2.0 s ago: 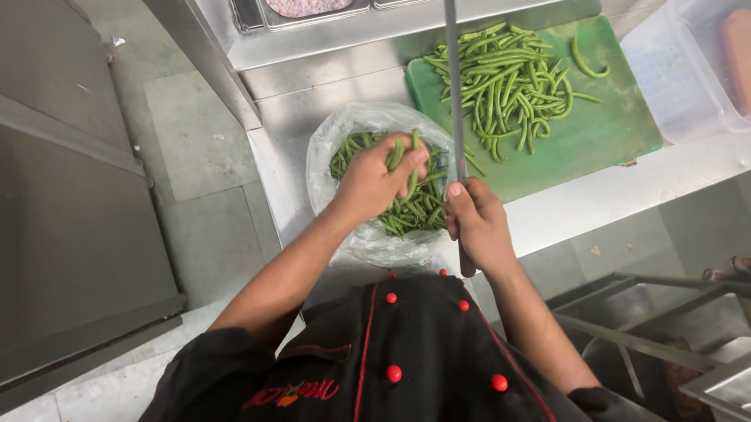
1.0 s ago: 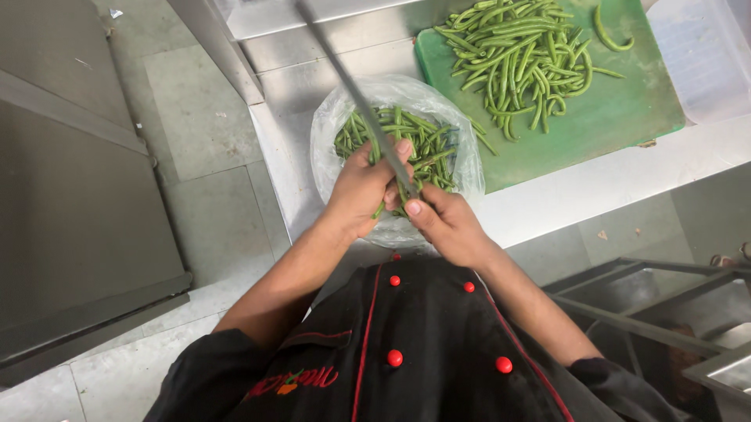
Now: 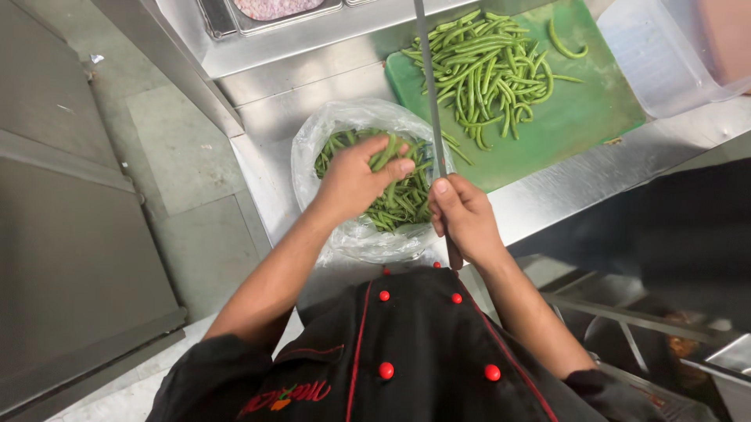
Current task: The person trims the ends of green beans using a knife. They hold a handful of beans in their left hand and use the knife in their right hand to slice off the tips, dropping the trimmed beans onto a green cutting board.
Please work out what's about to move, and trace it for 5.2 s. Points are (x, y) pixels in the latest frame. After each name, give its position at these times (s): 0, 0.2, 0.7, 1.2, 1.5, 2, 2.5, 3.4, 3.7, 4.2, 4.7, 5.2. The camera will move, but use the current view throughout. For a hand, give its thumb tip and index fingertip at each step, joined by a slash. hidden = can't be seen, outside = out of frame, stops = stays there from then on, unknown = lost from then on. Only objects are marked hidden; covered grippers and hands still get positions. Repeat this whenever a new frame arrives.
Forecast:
long knife with dark handle: (435, 123) (427, 132) (410, 133) (353, 157) (379, 138) (388, 133) (398, 128) (384, 132) (378, 131) (349, 157) (412, 121) (418, 117)
handful of green beans: (386, 154) (395, 178) (351, 172) (351, 162) (348, 158) (344, 151) (386, 182) (366, 194) (362, 194) (345, 190) (352, 169) (358, 148)
left hand: (407, 169)/(401, 155) (418, 186)/(413, 168) (358, 146)/(367, 150) (362, 142)/(367, 152) (382, 144)/(373, 132) (366, 157)/(347, 137) (411, 192)/(404, 183) (367, 162)/(382, 165) (363, 163)/(376, 166) (347, 161)/(354, 158) (384, 135)/(372, 124) (382, 147)/(384, 138)
right hand: (441, 181)/(433, 202) (434, 177)/(426, 201) (425, 190)/(424, 213) (402, 223)/(412, 225) (421, 218)/(424, 225) (438, 197)/(433, 218) (426, 176)/(420, 208) (403, 214)/(412, 201) (411, 202)/(414, 211) (397, 222)/(406, 212) (446, 171)/(436, 200) (426, 171)/(429, 193)

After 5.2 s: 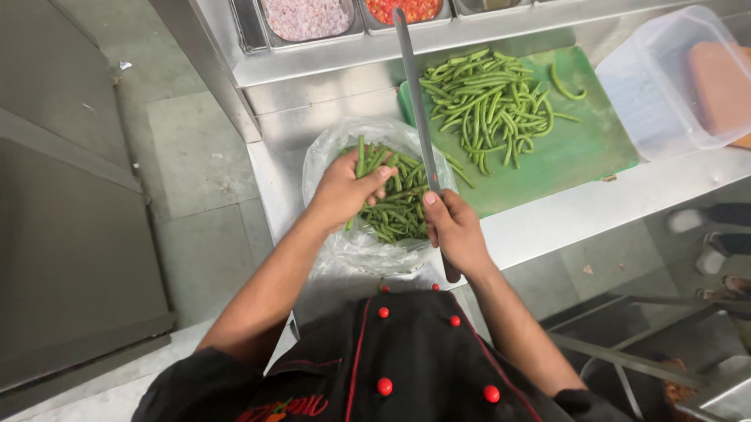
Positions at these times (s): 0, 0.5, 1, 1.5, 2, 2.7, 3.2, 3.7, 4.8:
long knife with dark handle: (425, 143) (413, 142) (422, 138) (381, 157) (387, 98) (403, 149) (394, 150) (385, 145) (394, 149)
handful of green beans: (365, 168) (400, 193) (347, 182) (321, 190) (324, 205) (385, 209) (354, 184) (357, 204) (376, 207)
left hand: (388, 168)/(390, 160) (406, 196)/(406, 176) (348, 149)/(356, 158) (313, 160)/(325, 168) (351, 191)/(341, 194) (403, 220)/(397, 207) (383, 193)/(371, 187) (390, 197)/(380, 195) (395, 208)/(387, 198)
right hand: (429, 195)/(431, 217) (432, 194)/(429, 225) (420, 225)/(423, 225) (400, 228)/(407, 235) (399, 180)/(420, 178) (421, 210)/(413, 228) (418, 213)/(417, 239) (400, 230)/(401, 237) (416, 214)/(416, 244)

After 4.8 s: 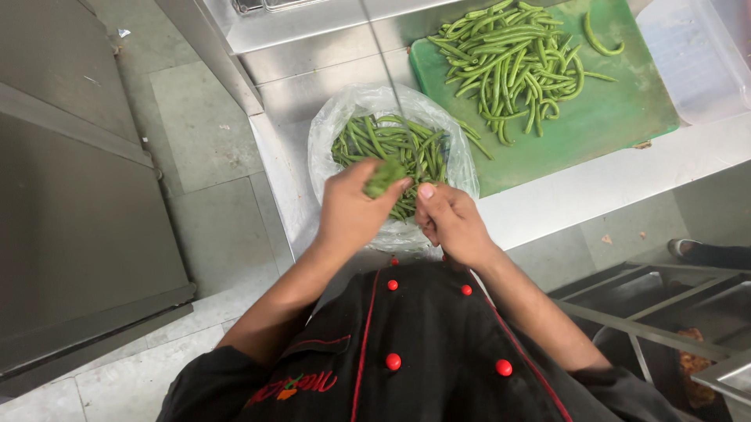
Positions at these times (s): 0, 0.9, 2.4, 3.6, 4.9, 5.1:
long knife with dark handle: (402, 117) (409, 119) (583, 193) (463, 118) (398, 119) (396, 122)
left hand: (404, 180)/(395, 170) (384, 168)/(389, 163) (564, 46)/(606, 4) (416, 184)/(419, 165) (413, 197)/(419, 179) (412, 193)/(412, 179)
right hand: (427, 187)/(427, 217) (432, 195)/(420, 219) (542, 247)/(547, 244) (471, 184)/(459, 193) (423, 190)/(422, 201) (423, 188)/(422, 202)

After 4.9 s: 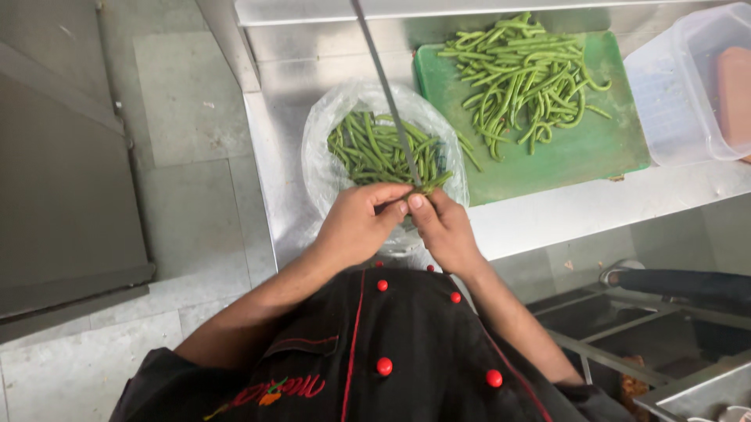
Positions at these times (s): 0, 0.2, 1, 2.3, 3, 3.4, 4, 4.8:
long knife with dark handle: (398, 123) (395, 126) (400, 131) (509, 125) (427, 122) (422, 127) (427, 129) (444, 140)
left hand: (406, 204)/(413, 187) (405, 200)/(406, 186) (403, 187)/(410, 181) (415, 179)/(415, 179) (403, 196)/(406, 186) (379, 168)/(387, 170) (363, 226)/(389, 210) (390, 204)/(395, 189)
right hand: (415, 198)/(411, 208) (415, 196)/(411, 209) (412, 220)/(419, 208) (473, 210)/(494, 190) (432, 185)/(426, 201) (421, 199)/(425, 206) (459, 177)/(455, 191) (445, 217)/(450, 217)

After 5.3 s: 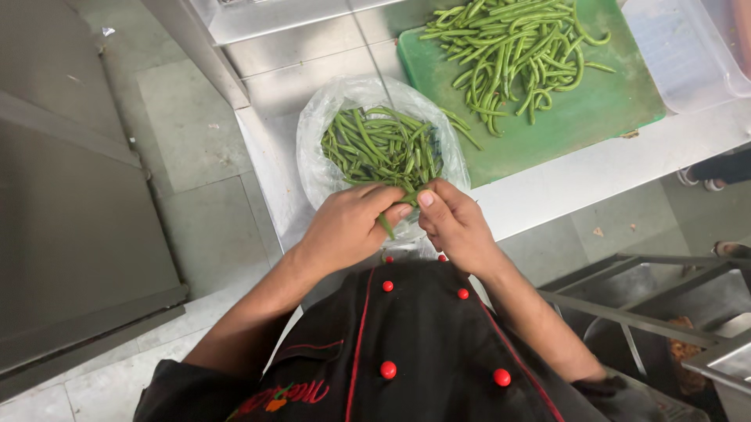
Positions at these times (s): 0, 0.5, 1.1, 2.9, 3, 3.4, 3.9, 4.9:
long knife with dark handle: (393, 111) (409, 133) (447, 120) (400, 117) (413, 128) (436, 118) (473, 136) (502, 126)
clear plastic bag of green beans: (381, 161) (381, 161) (381, 161) (381, 161) (381, 161) (363, 153) (379, 146) (394, 157)
small bunch of green beans: (393, 211) (364, 183) hidden hidden hidden (297, 190) (299, 219) (354, 175)
left hand: (405, 210)/(399, 201) (371, 168)/(380, 179) (363, 146)/(372, 149) outside/(5, 152) unknown
right hand: (426, 193)/(422, 210) (419, 202)/(427, 203) (454, 204)/(457, 209) (443, 177)/(445, 188) (448, 171)/(456, 185) (425, 183)/(453, 178) (446, 181)/(464, 181) (476, 182)/(497, 181)

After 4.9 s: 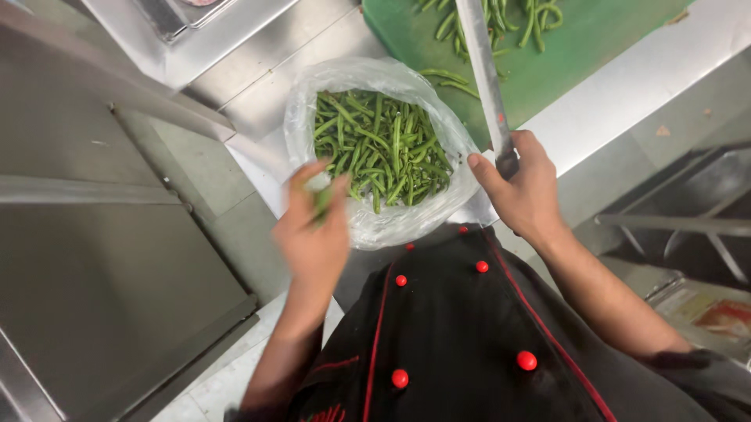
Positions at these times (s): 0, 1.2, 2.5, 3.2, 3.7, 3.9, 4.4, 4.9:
long knife with dark handle: (488, 82) (364, 119) (386, 110) (361, 121) (354, 127) (345, 140) (303, 95) (385, 118)
small bunch of green beans: (322, 199) (343, 188) (362, 189) (339, 197) (340, 206) (342, 207) (337, 197) (360, 199)
left hand: (339, 189)/(320, 180) (370, 174)/(370, 182) (380, 192)/(367, 181) (363, 191)/(364, 173) (349, 188)/(367, 175) (347, 188)/(363, 176) (348, 191)/(339, 192) (368, 192)/(374, 173)
right hand: (474, 160)/(501, 150) (415, 181)/(426, 193) (416, 182)/(432, 192) (412, 185)/(423, 206) (410, 210)/(415, 209) (407, 219)/(411, 218) (380, 143)/(381, 121) (377, 193)/(399, 175)

